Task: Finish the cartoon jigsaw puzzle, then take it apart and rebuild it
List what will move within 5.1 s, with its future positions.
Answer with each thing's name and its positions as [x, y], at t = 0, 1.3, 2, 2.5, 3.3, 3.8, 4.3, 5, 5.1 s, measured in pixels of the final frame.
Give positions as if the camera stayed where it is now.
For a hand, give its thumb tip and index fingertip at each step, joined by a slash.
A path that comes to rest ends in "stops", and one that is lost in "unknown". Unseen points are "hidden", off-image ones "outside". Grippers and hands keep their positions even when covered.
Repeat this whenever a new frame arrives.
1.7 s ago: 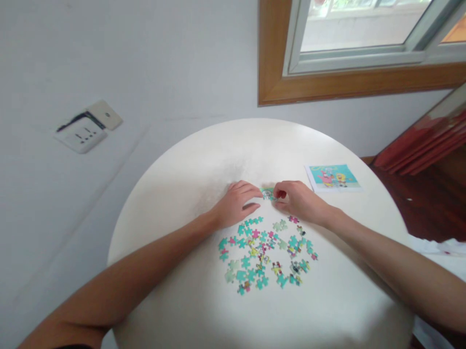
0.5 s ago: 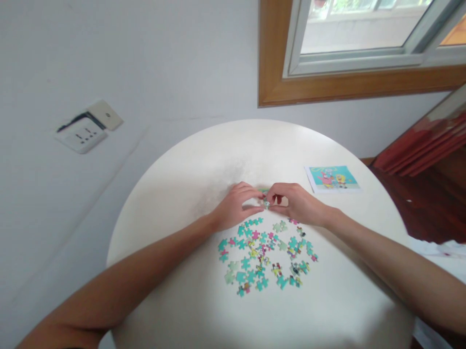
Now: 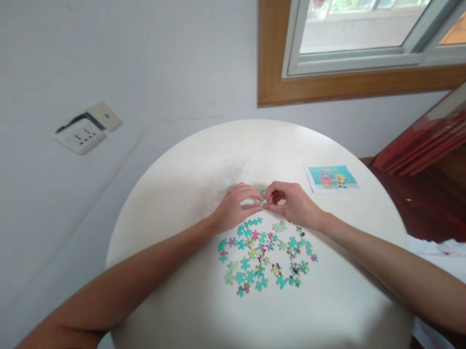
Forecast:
left hand: [263, 210]/[263, 203] [261, 204]/[265, 197] [264, 205]/[264, 198] [261, 209]/[261, 201] [235, 221]/[232, 216] [251, 199]/[244, 205] [253, 201]/[249, 207] [255, 203]/[258, 200] [252, 198]/[256, 190]
right hand: [266, 207]/[268, 203] [276, 195]/[268, 196] [267, 197]/[269, 197] [268, 196]/[268, 195] [275, 187]/[275, 190] [274, 189]/[273, 192] [276, 187]/[274, 190] [279, 187]/[275, 188] [283, 187]/[277, 187]

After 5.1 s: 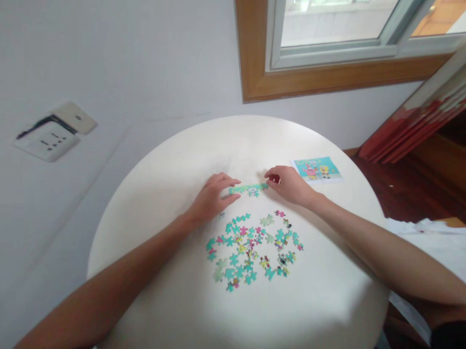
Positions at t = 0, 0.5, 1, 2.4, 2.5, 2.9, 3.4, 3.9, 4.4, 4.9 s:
right hand: [269, 182]/[264, 183] [271, 187]/[267, 191] [274, 184]/[272, 187] [276, 186]/[271, 186] [275, 187]/[268, 187] [273, 189]/[265, 190] [273, 189]/[265, 192] [272, 189]/[262, 189] [274, 187]/[263, 186] [274, 186]/[266, 185]

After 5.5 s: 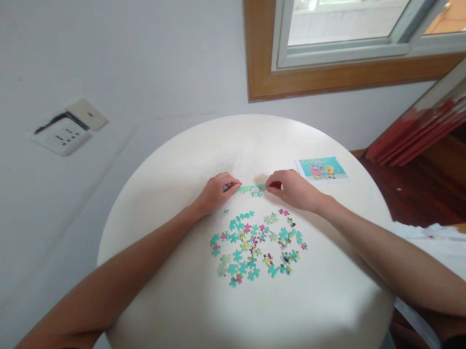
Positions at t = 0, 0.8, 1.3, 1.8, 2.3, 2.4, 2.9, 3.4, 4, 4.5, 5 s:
left hand: [240, 186]/[242, 187] [238, 186]/[241, 187] [238, 187]/[242, 188] [238, 187]/[242, 187] [238, 187]/[242, 187] [238, 187]/[242, 187] [236, 186]/[242, 188] [237, 192]/[241, 190] [240, 239]/[243, 236] [242, 237]/[244, 238] [258, 230]/[261, 225]
right hand: [271, 189]/[267, 193] [253, 247]/[254, 246] [259, 239]/[251, 242] [260, 244]/[250, 243] [252, 248]/[249, 237] [250, 251]/[249, 236] [256, 214]/[260, 216] [277, 182]/[274, 187] [275, 184]/[273, 188] stops

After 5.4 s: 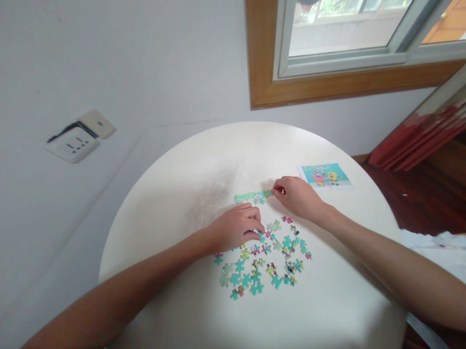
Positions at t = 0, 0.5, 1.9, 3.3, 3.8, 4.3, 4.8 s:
teal puzzle piece: [262, 236] [257, 216] [257, 197] [257, 204] [252, 198] stops
left hand: [262, 237]/[263, 235] [254, 217]/[251, 217] [252, 202]/[253, 195] [254, 207]/[256, 201] [247, 201]/[248, 197] stops
right hand: [276, 191]/[275, 196] [276, 190]/[274, 196] [262, 195]/[263, 202] [259, 198]/[263, 206] [267, 190]/[266, 197] stops

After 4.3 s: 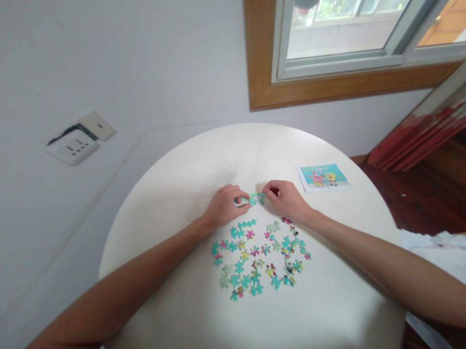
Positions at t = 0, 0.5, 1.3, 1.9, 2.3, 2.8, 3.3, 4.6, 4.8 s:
teal puzzle piece: [253, 201] [253, 200] [250, 200] [260, 231] [260, 235] stops
left hand: [248, 205]/[249, 201] [248, 205]/[249, 202] [245, 204]/[246, 201] [256, 235]/[257, 230] [253, 214]/[254, 215] [241, 193]/[243, 196] [236, 187]/[234, 193] [238, 189]/[227, 198] [237, 189]/[228, 198]
right hand: [266, 191]/[264, 197] [266, 192]/[264, 197] [267, 192]/[264, 198] [268, 188]/[267, 196] [272, 184]/[269, 190] [278, 178]/[275, 184] [287, 184]/[284, 188] [289, 189]/[286, 193] [288, 190]/[286, 193]

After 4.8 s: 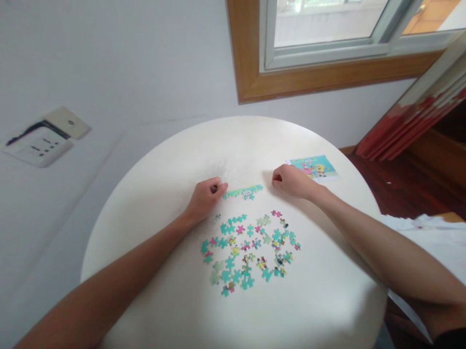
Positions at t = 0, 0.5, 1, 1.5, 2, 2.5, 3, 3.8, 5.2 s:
left hand: [226, 185]/[216, 195] [226, 186]/[217, 195] [227, 186]/[218, 196] [227, 186]/[219, 196] [227, 186]/[219, 196] [227, 187]/[220, 196] [228, 197]/[227, 198] [226, 186]/[225, 189] [226, 184]/[223, 189]
right hand: [278, 183]/[276, 187] [277, 184]/[275, 188] [277, 185]/[275, 188] [276, 185]/[276, 188] [277, 185]/[275, 188] [277, 185]/[277, 189] [278, 185]/[276, 188] [262, 210]/[264, 219] [275, 200]/[272, 205]

